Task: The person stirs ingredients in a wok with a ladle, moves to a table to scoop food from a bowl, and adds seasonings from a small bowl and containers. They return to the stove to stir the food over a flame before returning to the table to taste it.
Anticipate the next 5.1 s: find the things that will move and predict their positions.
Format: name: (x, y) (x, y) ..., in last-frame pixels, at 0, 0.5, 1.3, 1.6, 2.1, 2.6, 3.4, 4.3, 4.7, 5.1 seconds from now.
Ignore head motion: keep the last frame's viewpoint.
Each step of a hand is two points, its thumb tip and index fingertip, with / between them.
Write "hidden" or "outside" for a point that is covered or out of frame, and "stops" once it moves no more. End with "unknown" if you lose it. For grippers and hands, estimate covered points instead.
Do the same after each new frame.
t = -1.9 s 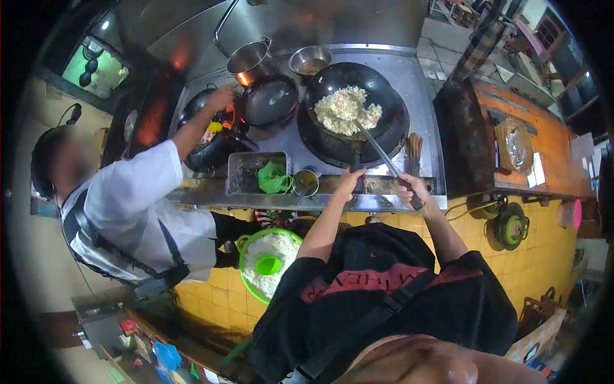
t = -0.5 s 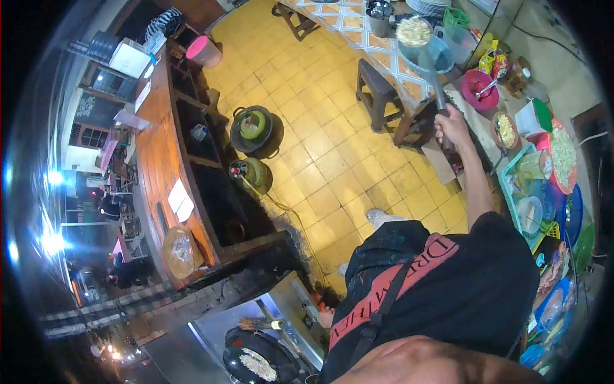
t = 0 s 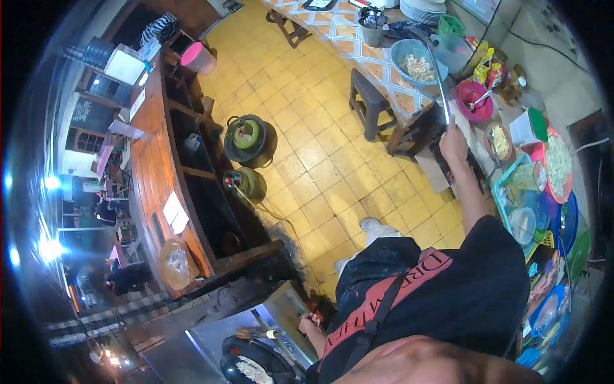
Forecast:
long-handled metal ladle: (439, 82) (260, 265) (245, 377) outside outside outside outside (238, 383) (246, 374) (252, 374)
left hand: (307, 311)/(309, 312) (318, 330)/(320, 328) (326, 371)/(327, 367) (294, 381)/(297, 374) (276, 367)/(279, 365) (273, 371)/(275, 370) (274, 371)/(276, 370) (275, 370)/(281, 366) stops
right hand: (446, 130)/(453, 114) (318, 277)/(307, 266) (238, 362)/(235, 364) (224, 377)/(225, 378) (245, 378)/(241, 376) outside (248, 378)/(246, 376) (230, 371)/(227, 372) (249, 362)/(247, 361) (254, 362)/(259, 363)

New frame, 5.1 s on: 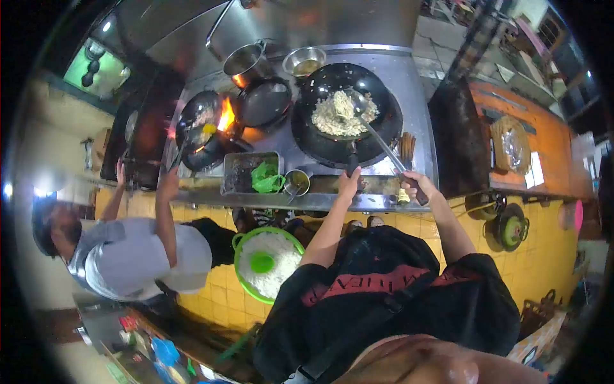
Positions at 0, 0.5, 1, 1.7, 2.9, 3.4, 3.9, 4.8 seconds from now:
long-handled metal ladle: (380, 142) (447, 175) (508, 357) outside (479, 217) (386, 117) (373, 105) (375, 132)
left hand: (358, 165)/(356, 169) (359, 166)/(360, 171) (365, 205)/(368, 216) (438, 261)/(434, 259) (361, 230)/(360, 234) (320, 214)/(322, 215) (333, 195)/(333, 195) (326, 188)/(328, 189)
right hand: (405, 170)/(398, 172) (449, 223)/(446, 219) (486, 356)/(491, 355) outside (457, 270)/(460, 257) (407, 160)/(409, 143) (401, 142)/(395, 124) (403, 160)/(401, 161)

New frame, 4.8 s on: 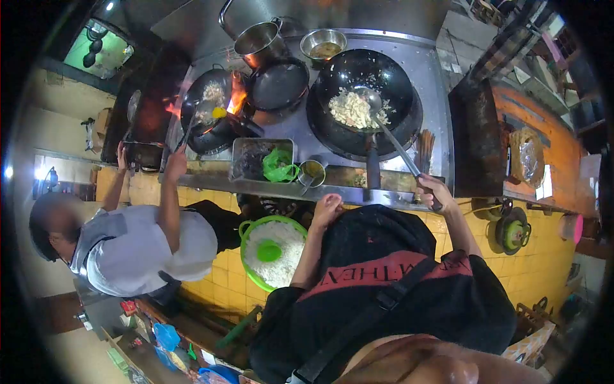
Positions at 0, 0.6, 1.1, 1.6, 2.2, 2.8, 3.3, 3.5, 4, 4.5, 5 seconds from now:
long-handled metal ladle: (395, 144) (442, 169) (509, 268) (508, 295) (535, 266) (532, 246) (538, 242) (538, 242) (537, 246) (531, 277) (489, 340)
left hand: (339, 195)/(340, 196) (405, 218)/(402, 219) (480, 293)/(477, 290) (493, 303)/(493, 297) (520, 268)/(522, 263) (520, 247)/(521, 244) (527, 244)/(526, 240) (528, 242)/(527, 239) (527, 245)/(527, 243) (523, 269)/(523, 268) (494, 323)/(494, 324)
right hand: (421, 178)/(418, 177) (441, 221)/(445, 209) (478, 305)/(486, 301) (485, 340)/(483, 338) (467, 325)/(465, 328) (491, 316)/(492, 315) (490, 319)/(491, 316) (507, 307)/(505, 306) (541, 297)/(540, 295) (512, 313)/(508, 309) (453, 348)/(449, 346)

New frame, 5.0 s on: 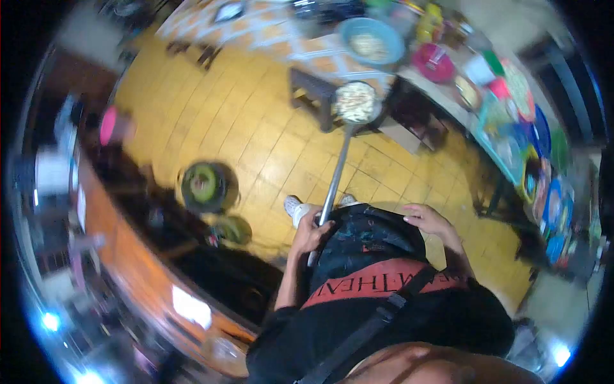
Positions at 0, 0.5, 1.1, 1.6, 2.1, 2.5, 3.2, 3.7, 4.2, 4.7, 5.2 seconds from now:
long-handled metal ladle: (339, 168) (409, 102) (409, 62) (427, 87) (412, 91) (417, 82) (421, 73) (419, 77) (419, 83) (410, 105) (395, 226)
pink plastic bowl: (434, 62) (434, 62) (434, 62) (434, 62) (434, 62) (434, 62) (434, 62) (434, 62) (434, 62) (431, 31) (356, 32)
metal spoon: (520, 161) (520, 161) (461, 35) (466, 34) (442, 19) (445, 17) outside outside (441, 15) (439, 22) (381, 25)
left hand: (331, 221)/(327, 208) (370, 161)/(366, 155) (396, 127)/(390, 125) (444, 146)/(437, 145) (427, 147)/(420, 141) (429, 135)/(421, 133) (431, 126)/(421, 125) (424, 134)/(416, 133) (435, 141)/(426, 137) (438, 148)/(426, 146) (406, 202)/(402, 207)
right hand: (408, 214)/(405, 206) (457, 118)/(458, 115) (444, 47)/(449, 47) (449, 65)/(447, 62) (439, 57)/(432, 50) (442, 55)/(434, 51) (439, 26)/(434, 20) (438, 33)/(430, 27) (436, 40)/(440, 41) (423, 36)/(421, 42) (355, 23)/(344, 24)

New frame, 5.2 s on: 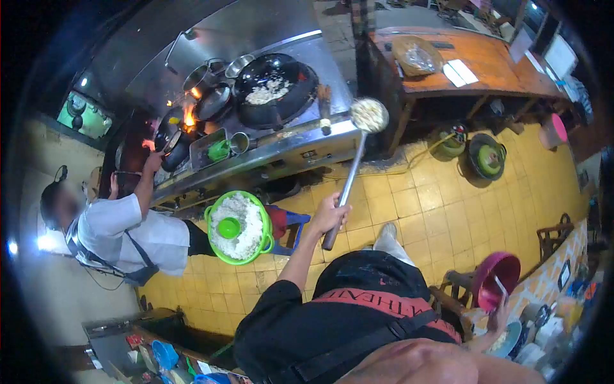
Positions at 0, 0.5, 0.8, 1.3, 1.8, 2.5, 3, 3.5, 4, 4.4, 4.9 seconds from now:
long-handled metal ladle: (352, 171) (279, 94) (282, 87) (218, 57) stops
pink plastic bowl: (496, 280) (423, 123) (335, 61) (258, 87) (228, 99) (225, 91) (233, 89) (234, 86) (235, 82) (235, 78) (242, 77)
metal spoon: (501, 287) (428, 123) (336, 57) (264, 80) (236, 92) (235, 99) (246, 100) (246, 85) (249, 70) (251, 63) (264, 90)
left hand: (351, 208)/(348, 203) (292, 105)/(292, 108) (290, 95)/(288, 105) (229, 92)/(239, 86) (216, 115)/(208, 107) (212, 105)/(206, 103) (218, 102)/(212, 99) (219, 100)/(214, 97) (219, 95)/(214, 93) (219, 89)/(213, 88) (227, 88)/(222, 87)
right hand: (500, 290)/(504, 282) (447, 119)/(443, 123) (356, 45)/(357, 49) (274, 60)/(276, 61) (250, 82)/(244, 83) (250, 101)/(241, 95) (259, 99)/(250, 94) (262, 84)/(255, 81) (271, 68)/(261, 65) (271, 56)/(264, 55) (280, 76)/(276, 84)

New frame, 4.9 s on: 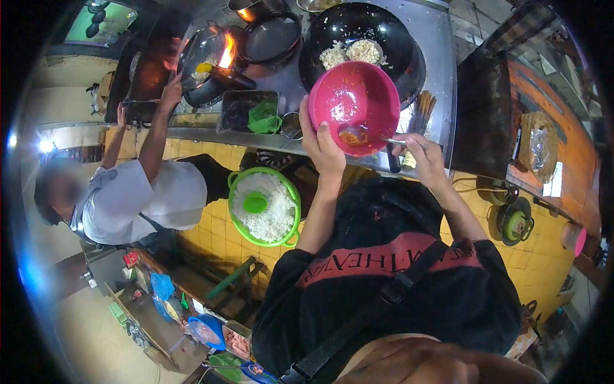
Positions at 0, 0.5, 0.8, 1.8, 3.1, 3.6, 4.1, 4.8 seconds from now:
pink plastic bowl: (354, 108) (343, 107) (311, 132) (348, 114) (347, 112) (320, 138) (304, 171) (308, 334)
metal spoon: (374, 139) (382, 110) (384, 46) (374, 94) (371, 138) (389, 42) (346, 107) (324, 317)
left hand: (322, 119)/(309, 96) (315, 117)/(303, 101) (286, 150)/(275, 137) (313, 129)/(300, 104) (327, 124)/(305, 109) (299, 158)/(281, 147) (292, 196)/(270, 188) (314, 347)/(298, 345)
right hand: (408, 137)/(394, 137) (418, 99)/(403, 103) (409, 41)/(397, 44) (403, 108)/(395, 100) (398, 123)/(387, 130) (407, 39)/(400, 40) (374, 95)/(366, 97) (329, 309)/(327, 308)

